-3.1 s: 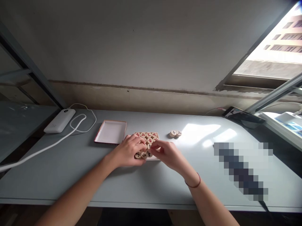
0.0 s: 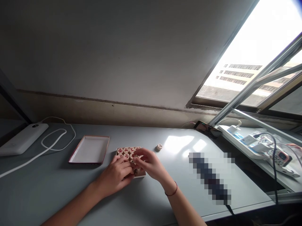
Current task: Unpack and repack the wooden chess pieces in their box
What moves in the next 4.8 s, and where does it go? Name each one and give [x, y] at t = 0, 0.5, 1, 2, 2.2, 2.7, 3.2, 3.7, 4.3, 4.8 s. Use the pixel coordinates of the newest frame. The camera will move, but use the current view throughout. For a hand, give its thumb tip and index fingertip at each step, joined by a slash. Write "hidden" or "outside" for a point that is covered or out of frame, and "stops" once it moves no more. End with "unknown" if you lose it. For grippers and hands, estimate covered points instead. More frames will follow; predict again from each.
printed chess box lid: [90, 150] [90, 150] [90, 150] [90, 150] [90, 150] [90, 150] [90, 150] [108, 133] [130, 148] [129, 159]
box tray of chess pieces: [131, 161] [131, 161] [131, 161] [131, 161] [131, 161] [131, 161] [131, 161] [131, 161] [131, 161] [128, 173]
round wooden piece, black character: [134, 162] [138, 164] [133, 172] [133, 171] [133, 171] [133, 171] [133, 171] [133, 171] [133, 171] hidden
round wooden piece, black character: [159, 148] [159, 148] [159, 148] [146, 162] [144, 168] [142, 169] [140, 168] [140, 169] [140, 169] hidden
left hand: [132, 173]/[133, 177] [131, 179]/[132, 173] [129, 177]/[132, 168] [138, 181]/[138, 167] [137, 179]/[136, 165] [136, 179]/[139, 166] [136, 175]/[133, 159] [107, 142]/[107, 144] [116, 146]/[117, 141] [118, 158]/[116, 156]
right hand: [134, 158]/[134, 157] [140, 169]/[137, 164] [136, 175]/[135, 174] [146, 166]/[144, 162] [146, 173]/[141, 171] [144, 174]/[141, 171] [142, 172]/[138, 171] [141, 156]/[141, 152] [141, 150]/[143, 141] [139, 159]/[138, 156]

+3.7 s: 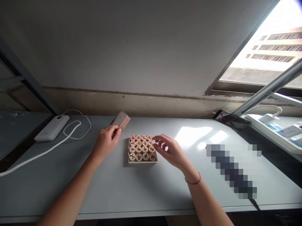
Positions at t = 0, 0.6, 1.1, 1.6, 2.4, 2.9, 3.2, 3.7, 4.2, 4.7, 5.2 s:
printed chess box lid: [120, 122] [142, 137] [142, 147] [139, 141] [140, 140] [140, 140] [140, 140] [140, 140] [140, 140] [141, 140] [138, 131]
box tray of chess pieces: [143, 149] [143, 149] [141, 160] [139, 152] hidden hidden hidden hidden hidden hidden [148, 145]
left hand: [120, 131]/[120, 133] [129, 135]/[129, 131] [131, 146]/[129, 144] [128, 142]/[127, 141] [124, 131]/[124, 134] [124, 131]/[124, 135] [124, 131]/[124, 135] [124, 131]/[124, 135] [124, 131]/[124, 135] [133, 135]/[133, 129] [148, 144]/[146, 129]
right hand: [154, 145]/[153, 141] [153, 139]/[154, 130] [151, 148]/[150, 145] [150, 147]/[150, 140] [155, 132]/[157, 137] [155, 133]/[157, 138] [156, 133]/[157, 139] [156, 133]/[158, 139] [156, 133]/[157, 139] [156, 133]/[153, 139] [150, 130]/[144, 128]

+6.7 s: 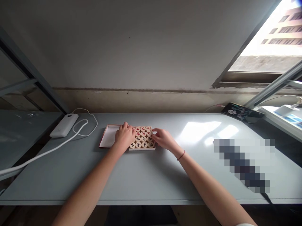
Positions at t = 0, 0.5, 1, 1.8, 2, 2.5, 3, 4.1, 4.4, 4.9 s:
round wooden piece, red character: hidden hidden [134, 130] [139, 123] [143, 126] [151, 125] [159, 126] [158, 119] stops
left hand: [134, 129]/[132, 131] [132, 130]/[132, 131] [134, 131]/[134, 130] [141, 125]/[139, 121] [146, 128]/[143, 123] [142, 126]/[144, 123] [130, 129]/[133, 126] [130, 128]/[134, 128] [130, 128]/[133, 126] [140, 129]/[138, 132]
right hand: [153, 137]/[150, 133] [152, 138]/[150, 134] [152, 137]/[150, 133] [159, 127]/[158, 127] [153, 131]/[152, 122] [153, 129]/[152, 127] [161, 129]/[160, 128] [159, 121]/[157, 119] [159, 121]/[158, 118] [152, 128]/[151, 126]

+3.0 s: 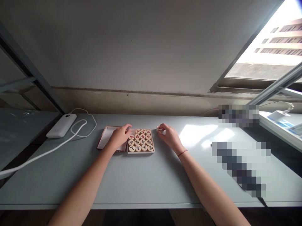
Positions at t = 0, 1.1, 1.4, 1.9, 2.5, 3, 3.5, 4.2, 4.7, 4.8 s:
round wooden piece, red character: [159, 129] [158, 121] stops
round wooden piece, red character: [138, 132] [138, 132] [138, 132] [139, 130] [151, 125] [163, 125] [163, 125] [161, 121] stops
round wooden piece, red character: [148, 132] [148, 132] [148, 132] [148, 132] [148, 132] [148, 132] [148, 132] [148, 132] [145, 127] [145, 127]
left hand: [129, 130]/[132, 128] [129, 130]/[133, 129] [129, 129]/[133, 128] [139, 130]/[137, 133] [143, 129]/[141, 128] [143, 132]/[144, 127] [142, 133]/[145, 127] [137, 130]/[139, 132] [144, 130]/[143, 133] [145, 129]/[144, 131]
right hand: [160, 132]/[159, 130] [158, 123]/[156, 122] [158, 124]/[157, 120] [151, 130]/[151, 128] [153, 129]/[151, 126] [150, 131]/[150, 127] [163, 126]/[162, 125] [161, 124]/[161, 121] [154, 128]/[151, 129] [153, 130]/[151, 127]

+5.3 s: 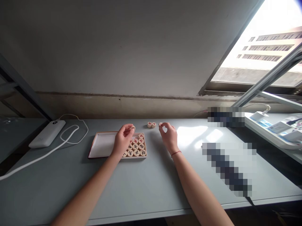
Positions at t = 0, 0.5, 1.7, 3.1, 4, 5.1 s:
round wooden piece, red character: [133, 128] [136, 134] hidden [137, 130] [164, 126] [162, 125]
left hand: [134, 130]/[133, 126] [139, 136]/[141, 131] [134, 135]/[134, 139] [137, 133]/[138, 128] [137, 135]/[140, 130] [124, 138]/[126, 142]
right hand: [160, 126]/[159, 127] [140, 134]/[140, 131] [155, 128]/[153, 126] [154, 127]/[154, 127] [164, 128]/[163, 126] [140, 135]/[142, 143]

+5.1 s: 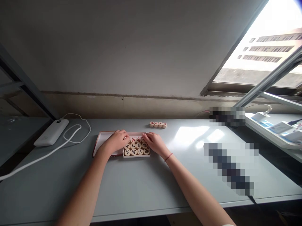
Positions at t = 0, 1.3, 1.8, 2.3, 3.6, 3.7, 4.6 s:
round wooden piece, red character: [127, 139] [140, 133] [152, 129] stops
round wooden piece, red character: [134, 141] [134, 141] [134, 141] [134, 141] [157, 130] stops
left hand: [127, 137]/[129, 141] [139, 135]/[143, 130] [127, 135]/[128, 138] [128, 137]/[128, 140] [132, 138]/[131, 145] [133, 139]/[132, 143] [136, 133]/[136, 133]
right hand: [143, 135]/[144, 142] [142, 134]/[142, 132] [153, 131]/[151, 129] [154, 131]/[151, 129] [160, 129]/[161, 131] [160, 129]/[160, 130] [158, 132]/[157, 130]

